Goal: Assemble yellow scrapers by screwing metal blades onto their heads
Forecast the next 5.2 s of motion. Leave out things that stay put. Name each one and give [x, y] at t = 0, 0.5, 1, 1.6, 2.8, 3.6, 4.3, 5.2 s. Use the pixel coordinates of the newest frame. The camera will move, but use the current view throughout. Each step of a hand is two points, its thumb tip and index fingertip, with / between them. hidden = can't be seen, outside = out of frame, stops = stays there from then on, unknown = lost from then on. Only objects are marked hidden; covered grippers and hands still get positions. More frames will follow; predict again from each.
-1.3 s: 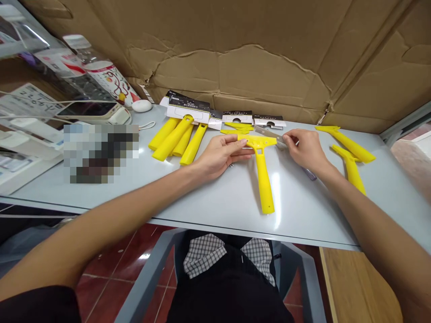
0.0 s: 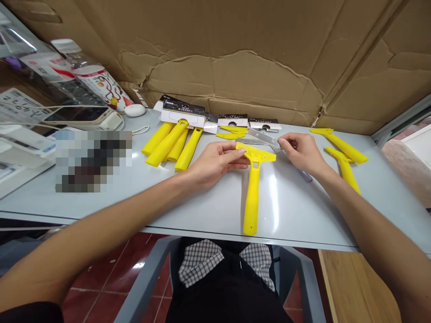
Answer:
yellow scraper handle: [253, 185] [253, 185] [254, 185] [254, 186] [254, 186] [253, 190] [253, 192] [243, 192]
metal scraper blade: [264, 137] [263, 137] [263, 132] [272, 132] [254, 149] [252, 149] [253, 151] [251, 155]
right hand: [280, 141]/[278, 149] [278, 141]/[277, 149] [273, 139]/[277, 148] [280, 153]/[283, 156] [265, 157]/[268, 155] [263, 159]/[268, 155] [264, 161]/[269, 156] [266, 161]/[263, 156]

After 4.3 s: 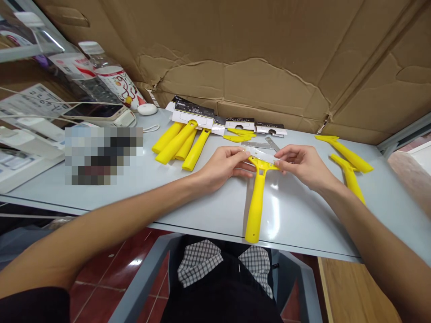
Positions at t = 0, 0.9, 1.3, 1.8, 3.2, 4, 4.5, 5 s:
yellow scraper handle: [258, 195] [248, 194] [248, 194] [260, 195] [259, 193] [266, 186] stops
metal scraper blade: [259, 154] [258, 159] [257, 158] [259, 158] [262, 158] [267, 151] stops
yellow plastic clamp plate: [237, 139] [237, 139] [237, 139] [237, 139] [237, 139] [245, 137] [239, 148] hidden
left hand: [253, 153]/[256, 159] [248, 153]/[252, 160] [248, 153]/[251, 161] [248, 159]/[250, 161] [248, 155]/[251, 153] [237, 145]/[242, 149] [235, 147]/[239, 149] unknown
right hand: [270, 165]/[274, 160] [271, 165]/[269, 160] [265, 167]/[266, 166] [271, 163]/[272, 159] [272, 164]/[275, 157] [281, 159]/[284, 150] stops

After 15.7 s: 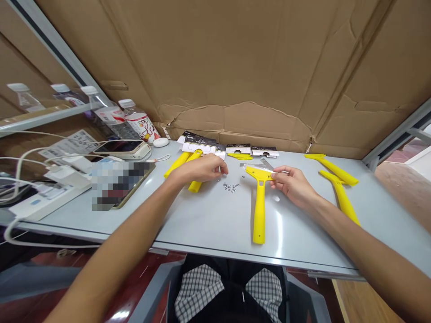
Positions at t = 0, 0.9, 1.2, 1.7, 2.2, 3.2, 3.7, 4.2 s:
left hand: [220, 176]/[226, 177] [229, 187]/[231, 190] [228, 184]/[231, 190] [228, 185]/[232, 187] [229, 179]/[230, 183] [226, 179]/[226, 184] [224, 177]/[227, 181] [225, 176]/[221, 182]

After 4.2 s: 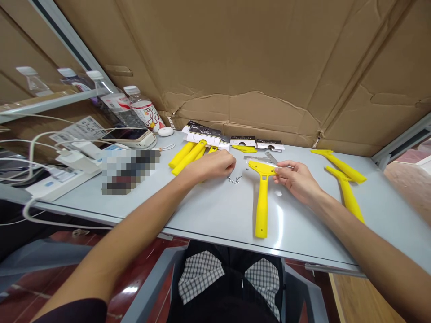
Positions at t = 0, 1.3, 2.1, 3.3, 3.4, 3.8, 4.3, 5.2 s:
small metal screw: hidden [233, 166] [254, 165] [254, 167] [254, 167] hidden hidden hidden
left hand: [228, 168]/[225, 174] [230, 167]/[229, 170] [253, 165]/[255, 167] [255, 166]/[254, 162] [256, 166]/[254, 163] [255, 166]/[254, 158] [257, 164]/[258, 166] [256, 168]/[251, 149]

